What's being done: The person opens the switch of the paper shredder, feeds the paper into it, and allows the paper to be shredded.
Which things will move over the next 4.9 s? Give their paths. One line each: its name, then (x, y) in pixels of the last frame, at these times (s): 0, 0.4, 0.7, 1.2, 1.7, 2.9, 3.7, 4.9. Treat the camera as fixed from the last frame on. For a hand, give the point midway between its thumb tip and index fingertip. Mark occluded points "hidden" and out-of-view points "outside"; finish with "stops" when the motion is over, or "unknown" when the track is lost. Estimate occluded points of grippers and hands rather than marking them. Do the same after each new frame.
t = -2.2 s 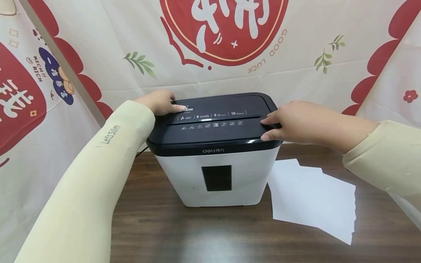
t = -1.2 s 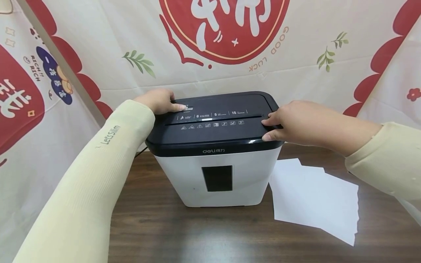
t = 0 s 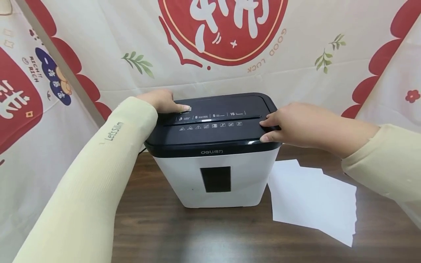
left hand: (187, 108) (187, 108) (187, 108) (187, 101) (177, 104) (135, 130) (140, 163) (160, 193)
right hand: (269, 133) (269, 132) (269, 132) (267, 132) (275, 124) (299, 130) (309, 147) (322, 174)

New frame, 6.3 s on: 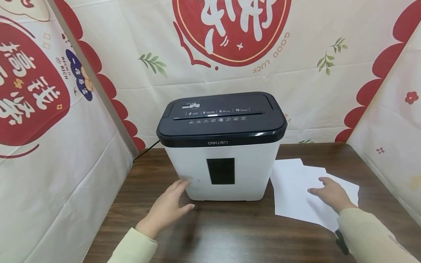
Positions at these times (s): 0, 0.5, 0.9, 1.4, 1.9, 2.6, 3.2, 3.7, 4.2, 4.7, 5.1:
white paper sheet: (301, 193) (301, 193) (301, 193) (299, 191) (298, 191) (299, 189) (299, 188) (302, 189) (308, 188) (314, 187) (319, 189)
left hand: (199, 194) (209, 197) (215, 201) (217, 201) (216, 203) (221, 202) unknown
right hand: (321, 185) (322, 188) (322, 190) (319, 193) (320, 193) unknown

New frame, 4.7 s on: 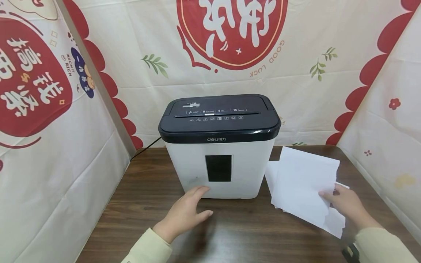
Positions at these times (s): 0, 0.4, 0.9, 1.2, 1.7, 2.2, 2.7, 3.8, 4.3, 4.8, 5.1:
white paper sheet: (306, 185) (310, 186) (310, 187) (308, 189) (298, 188) (283, 189) (270, 191) (251, 177) (249, 168) (248, 159) (248, 151)
left hand: (217, 199) (221, 195) (227, 189) (229, 187) (228, 183) (238, 177) (242, 172) (228, 168) (222, 161) (218, 148) (217, 140)
right hand: (330, 189) (335, 192) (337, 194) (335, 195) (324, 193) (307, 191) (294, 188) (278, 178) (279, 170) (280, 160) (280, 152)

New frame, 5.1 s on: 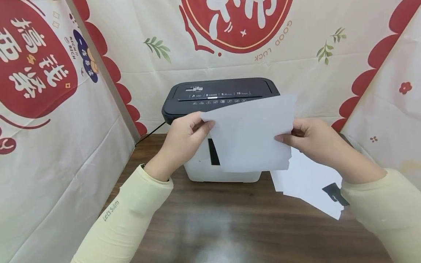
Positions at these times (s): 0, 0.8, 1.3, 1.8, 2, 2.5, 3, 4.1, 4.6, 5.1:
white paper sheet: (252, 136) (248, 107) (241, 85) (236, 65) (233, 62) (229, 56) (223, 56) (219, 62) (220, 64) (219, 66)
left hand: (220, 124) (212, 97) (203, 75) (196, 56) (194, 53) (194, 48) (192, 48) (192, 51) (194, 54) (194, 56)
right hand: (284, 137) (280, 109) (275, 89) (269, 67) (266, 62) (263, 56) (253, 55) (247, 62) (247, 66) (246, 72)

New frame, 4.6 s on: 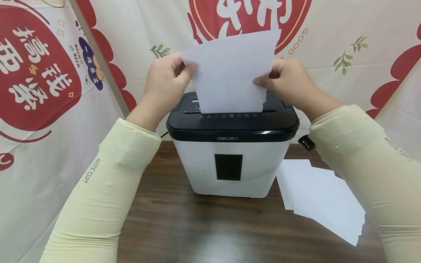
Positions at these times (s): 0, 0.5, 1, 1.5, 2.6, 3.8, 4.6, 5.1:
white paper sheet: (230, 75) (229, 77) (230, 81) (230, 85) (231, 102) hidden hidden hidden
left hand: (203, 64) (203, 67) (204, 75) (205, 83) (211, 97) (216, 106) (215, 109) (215, 114)
right hand: (260, 77) (259, 83) (259, 91) (258, 96) (260, 104) (264, 106) (288, 101) (303, 103)

